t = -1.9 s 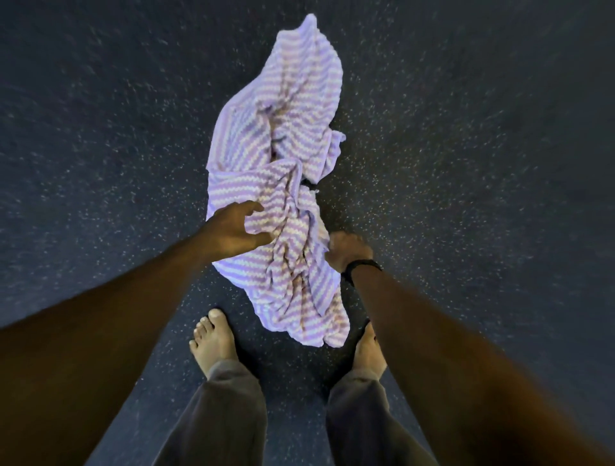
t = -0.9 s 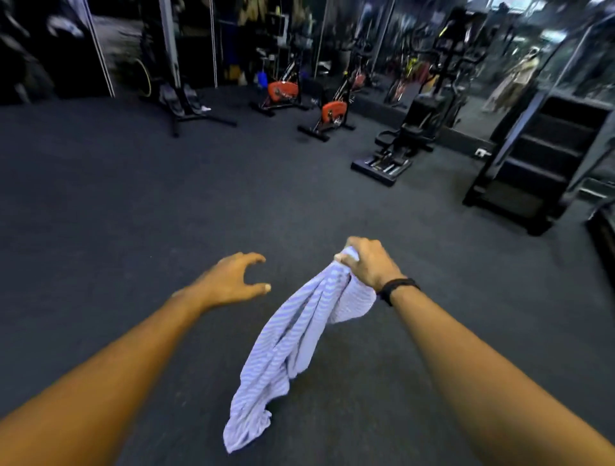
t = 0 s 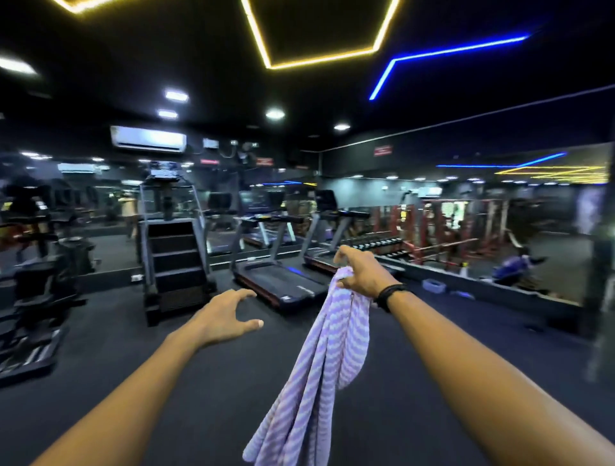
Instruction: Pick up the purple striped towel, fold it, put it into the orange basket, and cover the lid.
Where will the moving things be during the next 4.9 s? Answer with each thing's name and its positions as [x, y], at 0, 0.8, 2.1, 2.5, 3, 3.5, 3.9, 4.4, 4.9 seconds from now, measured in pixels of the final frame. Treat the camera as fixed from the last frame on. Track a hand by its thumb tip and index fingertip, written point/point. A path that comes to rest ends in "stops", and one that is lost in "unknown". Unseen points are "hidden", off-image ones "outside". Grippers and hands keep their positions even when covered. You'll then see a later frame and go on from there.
purple striped towel: [319, 365] outside outside outside outside outside outside outside outside
left hand: [265, 325]/[256, 295] outside outside outside outside outside outside outside outside
right hand: [339, 284]/[336, 267] outside outside outside outside outside outside outside outside

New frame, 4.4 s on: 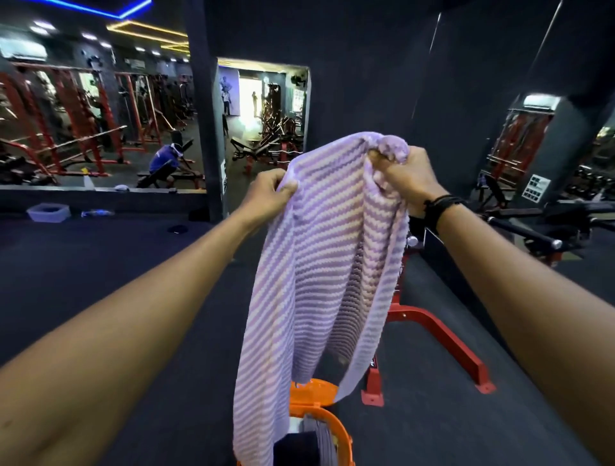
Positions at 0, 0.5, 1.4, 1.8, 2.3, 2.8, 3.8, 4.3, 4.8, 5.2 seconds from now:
purple striped towel: [317, 279] [333, 305] [323, 295] [318, 274] [331, 293] [320, 281] [331, 303] [341, 307] [335, 292] [309, 272]
left hand: [298, 180]/[296, 193] [335, 180]/[338, 183] [361, 208]/[338, 195] [313, 154]/[307, 169] [341, 210]/[328, 212] [292, 202]/[291, 208] [317, 227]/[309, 225] [336, 230]/[340, 228] [319, 199]/[331, 202] [248, 170]/[259, 170]
right hand: [368, 156]/[370, 172] [333, 191]/[333, 176] [351, 208]/[351, 215] [369, 243]/[371, 246] [366, 222]/[370, 225] [406, 227]/[401, 228] [350, 236]/[344, 228] [341, 227]/[344, 235] [366, 303]/[383, 298] [393, 255]/[404, 261]

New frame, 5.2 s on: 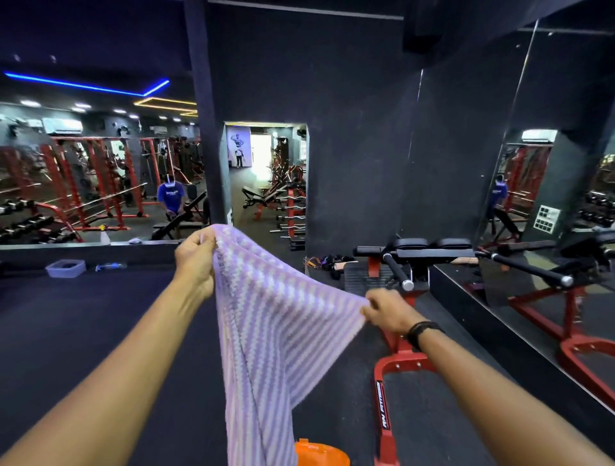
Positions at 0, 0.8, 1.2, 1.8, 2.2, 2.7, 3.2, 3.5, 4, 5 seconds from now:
purple striped towel: [274, 331] [299, 381] [300, 363] [312, 346] [309, 352] [303, 358] [307, 370] [299, 360] [302, 362] [307, 339]
left hand: [212, 233]/[221, 233] [245, 281]/[233, 289] [256, 314]/[252, 314] [235, 296]/[243, 295] [247, 302]/[250, 297] [254, 318]/[254, 311] [261, 293]/[248, 297] [253, 282]/[245, 281] [242, 282]/[213, 270] [258, 328]/[262, 305]
right hand: [367, 308]/[376, 314] [371, 280]/[376, 286] [369, 292]/[370, 296] [371, 282]/[363, 282] [377, 290]/[366, 293] [366, 302]/[357, 300] [365, 294]/[363, 288] [371, 274]/[368, 276] [373, 274]/[385, 253] [371, 323]/[360, 307]

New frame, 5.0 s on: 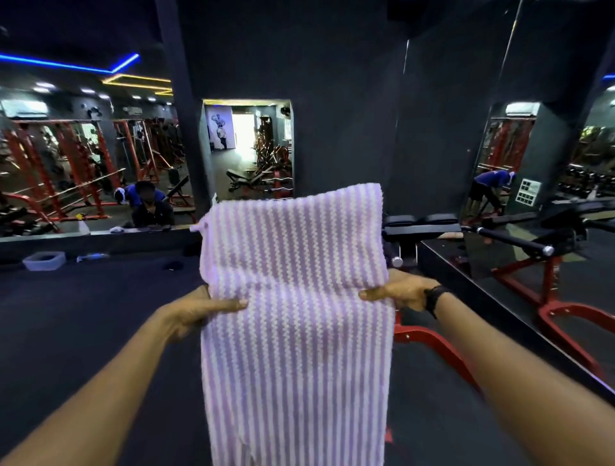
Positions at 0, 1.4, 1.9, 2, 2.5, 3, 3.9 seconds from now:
purple striped towel: [298, 322] [296, 339] [305, 333] [302, 337] [294, 328] [287, 333] [347, 435]
left hand: [246, 313]/[250, 290] [228, 307]/[213, 301] [242, 321]/[238, 320] [241, 318]/[236, 319] [232, 321]/[224, 305] [221, 306]/[219, 304] [232, 430]/[226, 435]
right hand: [363, 302]/[351, 287] [367, 293]/[379, 292] [363, 304]/[357, 302] [359, 301]/[359, 300] [366, 306]/[371, 298] [349, 301]/[347, 297] [339, 416]/[352, 398]

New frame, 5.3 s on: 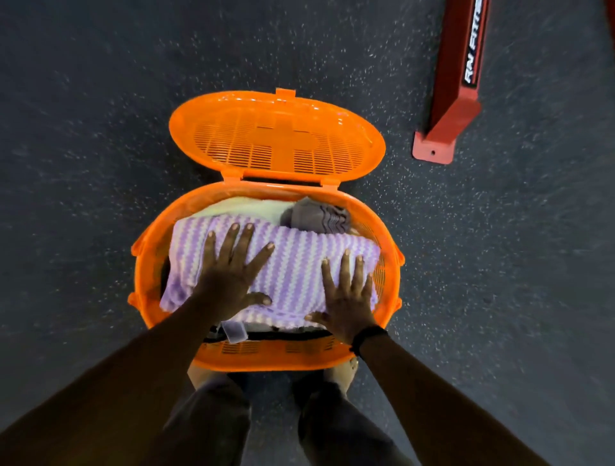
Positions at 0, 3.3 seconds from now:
orange basket lid: [278, 137] [272, 274]
left hand: [271, 298]/[269, 239] [246, 381]/[231, 271]
right hand: [302, 315]/[331, 256] [261, 397]/[296, 308]

